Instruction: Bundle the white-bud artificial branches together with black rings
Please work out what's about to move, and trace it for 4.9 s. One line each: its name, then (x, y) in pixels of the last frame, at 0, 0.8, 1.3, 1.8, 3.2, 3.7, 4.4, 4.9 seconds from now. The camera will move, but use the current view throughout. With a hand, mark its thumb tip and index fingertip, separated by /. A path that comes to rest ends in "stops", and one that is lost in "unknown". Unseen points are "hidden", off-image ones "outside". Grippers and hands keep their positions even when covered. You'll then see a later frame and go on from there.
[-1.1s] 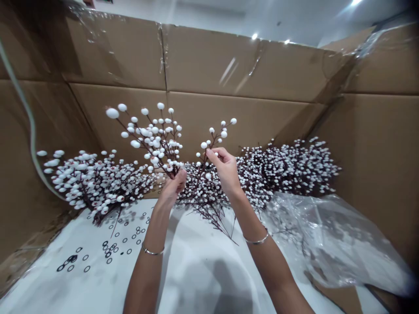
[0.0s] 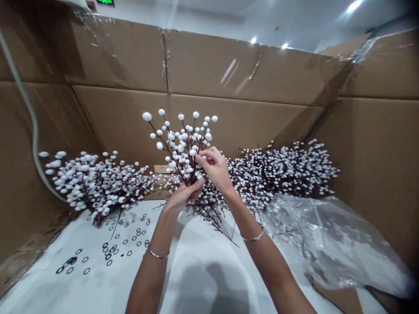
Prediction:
bunch of white-bud branches: (181, 147) (158, 147) (136, 147) (141, 148) (178, 152) (177, 152) (168, 148) (139, 146)
white-bud branch: hidden hidden hidden (284, 177) (210, 138) (206, 140) hidden hidden
left hand: (205, 179)/(193, 190) (193, 170)/(183, 183) (176, 165)/(170, 180) (180, 169)/(173, 181) (208, 181)/(198, 187) (209, 184)/(199, 190) (203, 176)/(191, 183) (181, 171)/(169, 180)
right hand: (195, 156)/(195, 158) (217, 142)/(215, 140) (284, 175)/(287, 177) (277, 171)/(282, 176) (208, 145)/(207, 148) (207, 151)/(206, 155) (208, 152)/(205, 150) (281, 152)/(279, 153)

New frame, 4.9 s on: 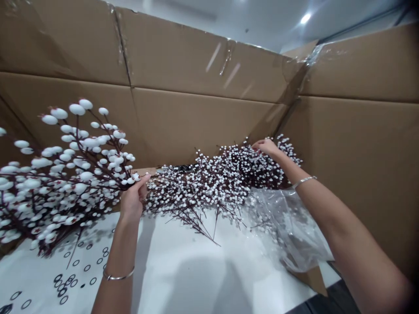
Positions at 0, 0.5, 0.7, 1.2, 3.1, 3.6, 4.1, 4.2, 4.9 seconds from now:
bunch of white-bud branches: (90, 150) (100, 151) (104, 151) (107, 150) (107, 150) (112, 150) (110, 150) (110, 150) (104, 149)
white-bud branch: hidden hidden hidden hidden hidden (231, 159) (237, 151) (239, 148) (251, 131)
right hand: (254, 147)/(252, 149) (233, 158)/(235, 162) (224, 155)/(225, 158) (230, 157)/(228, 158) (223, 159)/(226, 158) (225, 156)/(226, 156) (236, 139)/(235, 141) (237, 135)/(236, 136) (250, 119)/(248, 117)

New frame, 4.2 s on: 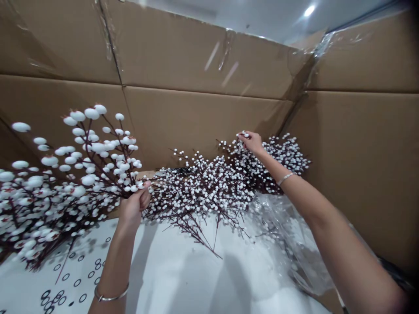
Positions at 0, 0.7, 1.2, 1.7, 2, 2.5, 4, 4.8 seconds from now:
bunch of white-bud branches: (97, 155) (89, 155) (87, 155) (143, 159) (138, 159) (124, 160) (127, 157) (120, 157)
white-bud branch: (241, 149) (254, 131) (241, 137) (187, 153) (184, 156) (181, 162) (169, 157) (176, 160)
white-bud branch: hidden hidden hidden hidden hidden (172, 233) (178, 271) (178, 271)
left hand: (152, 182)/(138, 197) (149, 182)/(135, 198) (151, 180)/(139, 196) (178, 186)/(176, 182) (176, 186)/(167, 195) (166, 183)/(166, 185) (164, 183)/(159, 189) (159, 181)/(154, 180)
right hand: (239, 135)/(238, 136) (253, 117)/(251, 115) (234, 120)/(233, 117) (175, 133)/(175, 132) (175, 139)/(175, 139) (185, 156)/(185, 155) (166, 192)/(169, 168) (194, 186)/(194, 184)

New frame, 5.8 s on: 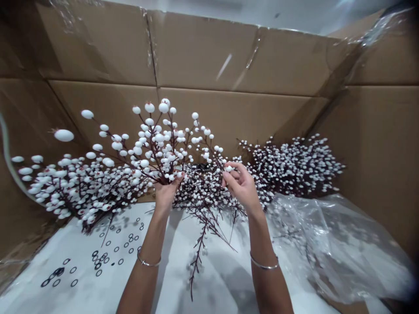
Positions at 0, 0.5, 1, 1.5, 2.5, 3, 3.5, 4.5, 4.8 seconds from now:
bunch of white-bud branches: (149, 147) (137, 146) (136, 146) (139, 148) (131, 148) (134, 152) (162, 151) (167, 154) (166, 154)
white-bud branch: (211, 150) (224, 140) (231, 140) (222, 142) (227, 138) (223, 138) (197, 144) hidden hidden
left hand: (184, 173)/(172, 169) (177, 170)/(169, 170) (175, 170)/(166, 175) (179, 170)/(169, 176) (175, 168)/(174, 171) (179, 169)/(180, 175) (189, 174)/(186, 178) (196, 176)/(196, 179) (194, 176)/(194, 179)
right hand: (225, 173)/(224, 167) (227, 169)/(228, 167) (228, 168)/(227, 164) (219, 170)/(217, 175) (213, 175)/(211, 179) (208, 179)/(205, 182) (195, 179)/(192, 184) (196, 179)/(198, 186) (192, 182)/(194, 186)

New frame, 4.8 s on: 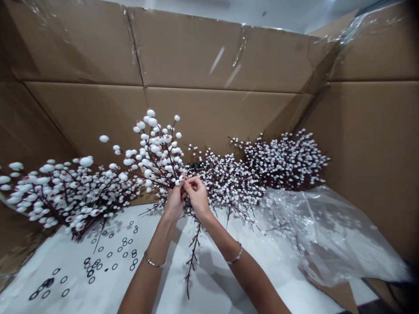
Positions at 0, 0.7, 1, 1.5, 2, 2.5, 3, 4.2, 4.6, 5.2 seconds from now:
bunch of white-bud branches: (156, 155) (164, 158) (161, 156) (139, 151) (142, 150) (135, 148) (141, 154) (115, 153) (123, 153) (130, 154)
left hand: (186, 176)/(186, 179) (191, 182)/(192, 182) (191, 176)/(186, 187) (176, 171)/(175, 186) (177, 172)/(181, 178) (179, 173)/(173, 187) (174, 173)/(166, 186) (154, 170)/(151, 182) (157, 171)/(152, 184) (161, 173)/(154, 185)
right hand: (183, 181)/(186, 185) (185, 186)/(186, 171) (186, 184)/(186, 174) (174, 193)/(173, 194) (175, 191)/(177, 197) (172, 190)/(178, 202) (174, 201)/(178, 204) (331, 137)/(321, 142) (330, 147)/(328, 147) (257, 169)/(249, 170)

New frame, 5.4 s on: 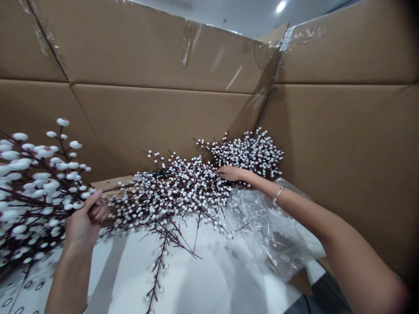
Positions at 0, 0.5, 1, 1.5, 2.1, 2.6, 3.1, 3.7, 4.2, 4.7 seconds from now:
bunch of white-bud branches: (46, 174) (47, 174) (46, 169) (80, 169) (98, 169) (89, 171) (90, 169) (89, 168) (90, 166) (40, 168)
white-bud branch: hidden (220, 180) (236, 149) (175, 148) (134, 153) (133, 152) (129, 154) (125, 161) (137, 154) (93, 148)
left hand: (104, 192)/(93, 209) (108, 192)/(95, 209) (113, 190)/(105, 207) (133, 190)/(139, 195) (137, 192)/(142, 199) (129, 190)/(132, 199) (130, 196)/(135, 205) (135, 205)/(130, 213) (135, 203)/(124, 216) (106, 191)/(102, 206)
right hand: (221, 174)/(214, 174) (223, 179)/(223, 180) (235, 125)/(238, 129) (166, 122)/(175, 128) (121, 121)/(138, 127) (125, 123)/(135, 124) (118, 123)/(127, 125) (112, 132)/(116, 131) (126, 133)/(129, 120) (214, 222)/(217, 223)

